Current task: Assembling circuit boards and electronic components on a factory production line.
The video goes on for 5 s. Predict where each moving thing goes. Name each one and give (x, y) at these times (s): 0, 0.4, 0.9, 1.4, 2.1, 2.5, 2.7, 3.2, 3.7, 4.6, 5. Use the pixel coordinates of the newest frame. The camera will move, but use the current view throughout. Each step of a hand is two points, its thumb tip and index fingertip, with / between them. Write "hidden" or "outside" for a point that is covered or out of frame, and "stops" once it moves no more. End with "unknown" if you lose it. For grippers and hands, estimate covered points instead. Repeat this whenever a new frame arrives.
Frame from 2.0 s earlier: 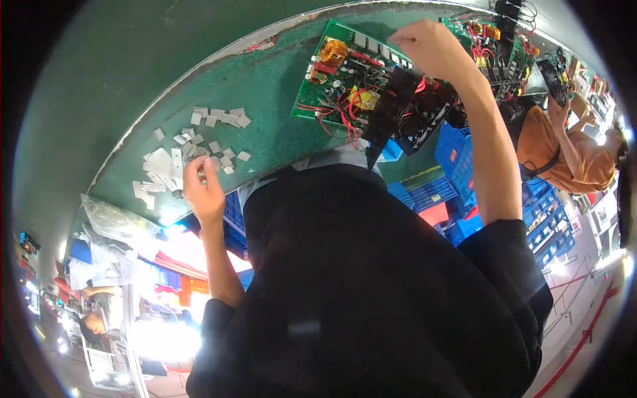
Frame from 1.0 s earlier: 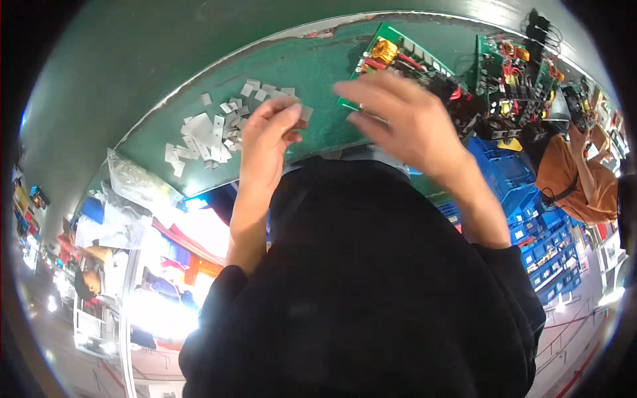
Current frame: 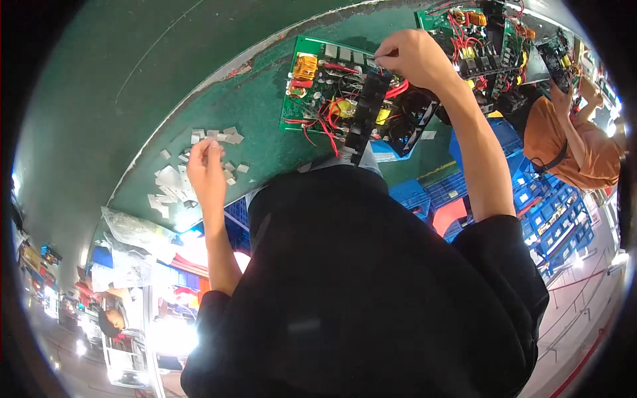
long grey insulating strip with holes: (159, 206) (159, 206) (159, 206) (159, 206) (167, 187) (164, 183) (161, 191) (226, 157) (426, 97) (393, 66) (392, 68)
left hand: (216, 142)/(218, 140) (213, 147)/(215, 145) (210, 161)/(211, 158) (206, 192)/(197, 192) (173, 191)/(167, 187) (172, 190)/(163, 189) (168, 201)/(162, 202) (323, 163)/(317, 152) (407, 94)/(396, 92) (369, 58)/(355, 56) (371, 62)/(357, 58)
right hand: (386, 57)/(386, 53) (398, 52)/(383, 50) (399, 54)/(383, 49) (245, 138)/(236, 127) (206, 180)/(209, 172) (253, 169)/(254, 158) (253, 167)/(252, 155) (364, 174)/(351, 155) (432, 105)/(419, 97) (399, 73)/(408, 63) (399, 72)/(411, 63)

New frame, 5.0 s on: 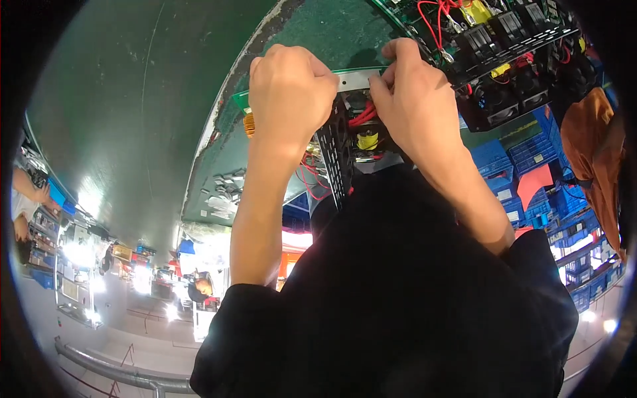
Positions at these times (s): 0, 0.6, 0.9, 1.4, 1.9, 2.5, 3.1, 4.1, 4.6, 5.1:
green circuit board assembly with red wires and fans: (350, 129) (350, 129) (350, 129) (350, 129) (322, 146) (343, 150) (329, 98) (338, 60) (272, 33) (272, 33)
black wired socket panel: (335, 154) (335, 154) (335, 154) (335, 154) (335, 154) (251, 148) (246, 188) stops
long grey insulating strip with holes: (355, 81) (356, 81) (357, 80) (340, 85) hidden hidden hidden hidden hidden hidden
left hand: (335, 75)/(319, 75) (340, 80)/(313, 76) (342, 79)/(312, 76) (312, 71)/(291, 71) (243, 215)/(244, 209) (237, 225)/(238, 218) (235, 198)/(236, 187) (275, 186)/(270, 185) (229, 165)/(216, 160) (216, 195)/(200, 197)
right hand: (379, 73)/(395, 52) (404, 107)/(385, 72) (403, 108)/(384, 75) (392, 100)/(372, 75) (391, 136)/(391, 107) (264, 162)/(269, 147) (373, 157)/(403, 141) (436, 108)/(429, 84) (445, 82)/(444, 87) (464, 41)/(470, 45)

